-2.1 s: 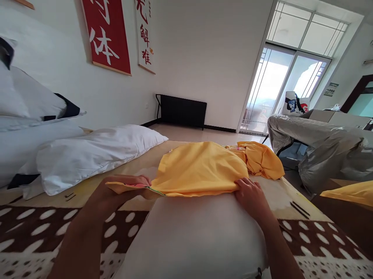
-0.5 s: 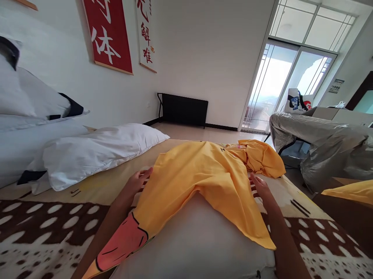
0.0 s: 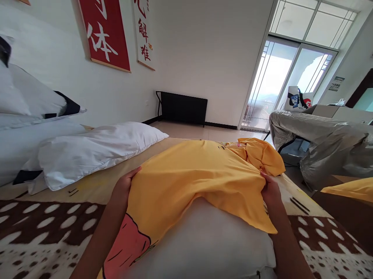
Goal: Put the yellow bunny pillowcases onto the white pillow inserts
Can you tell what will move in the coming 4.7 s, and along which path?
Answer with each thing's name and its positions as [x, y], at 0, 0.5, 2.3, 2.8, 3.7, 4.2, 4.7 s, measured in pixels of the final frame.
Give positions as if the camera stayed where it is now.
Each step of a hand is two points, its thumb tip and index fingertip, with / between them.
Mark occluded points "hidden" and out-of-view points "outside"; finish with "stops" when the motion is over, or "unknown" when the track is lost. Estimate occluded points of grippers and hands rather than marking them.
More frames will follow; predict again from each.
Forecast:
yellow bunny pillowcase: [197, 174] [195, 177] [198, 192] [197, 203] [194, 199] [195, 195] [195, 178]
white pillow insert: [204, 242] [204, 242] hidden outside outside stops
left hand: [146, 168]/[146, 175] [149, 192]/[143, 194] outside [169, 274]/[178, 269] unknown
right hand: [261, 174]/[260, 173] [253, 192]/[255, 194] outside [240, 242]/[234, 236] [277, 242]/[274, 251] [279, 250]/[278, 258] [290, 162]/[283, 162]

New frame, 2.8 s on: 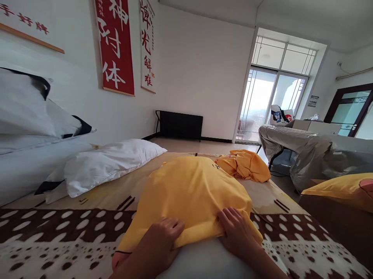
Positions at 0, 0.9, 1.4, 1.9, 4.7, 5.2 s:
yellow bunny pillowcase: [192, 198] [190, 196] [191, 193] [190, 175] [196, 157] [196, 157]
white pillow insert: [201, 260] [193, 260] [193, 260] [193, 260] hidden hidden
right hand: [225, 227]/[220, 223] [252, 224]/[250, 231] [253, 230]/[253, 236] [256, 163]/[254, 164] unknown

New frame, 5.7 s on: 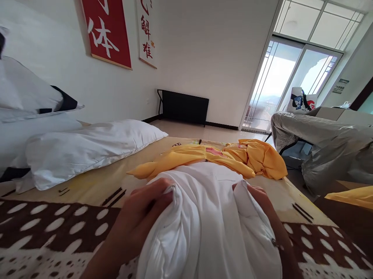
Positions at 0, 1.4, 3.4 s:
white pillow insert: [207, 217] [193, 203] [193, 207]
left hand: [171, 192]/[161, 210] [217, 226]/[203, 224] [221, 231]/[209, 252]
right hand: [233, 201]/[238, 208] [208, 213]/[211, 224] [252, 278]/[228, 264]

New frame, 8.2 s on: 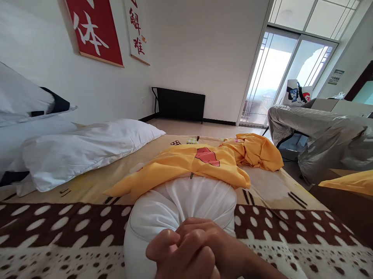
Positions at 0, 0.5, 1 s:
white pillow insert: [182, 208] [193, 227] [199, 225]
right hand: [186, 273]/[186, 272] [217, 205]/[221, 214] [214, 203]/[220, 206]

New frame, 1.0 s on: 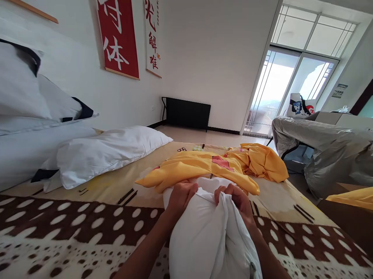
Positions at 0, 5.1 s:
white pillow insert: [210, 225] [219, 228]
left hand: [197, 184]/[195, 201] [214, 204]/[211, 199]

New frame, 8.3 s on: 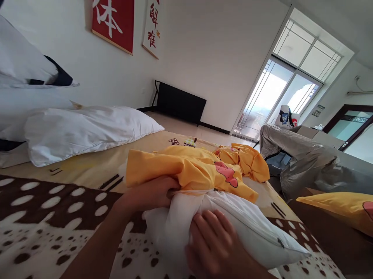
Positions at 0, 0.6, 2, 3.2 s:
yellow bunny pillowcase: [186, 169] [192, 162] [215, 162] [201, 140]
white pillow insert: [216, 221] [240, 206] [253, 212] hidden
left hand: [178, 198]/[177, 204] [194, 190]/[192, 196] [208, 191]/[208, 195] [250, 170]/[248, 168]
right hand: [187, 253]/[186, 229] [190, 211]/[197, 186] [212, 220]/[202, 209] unknown

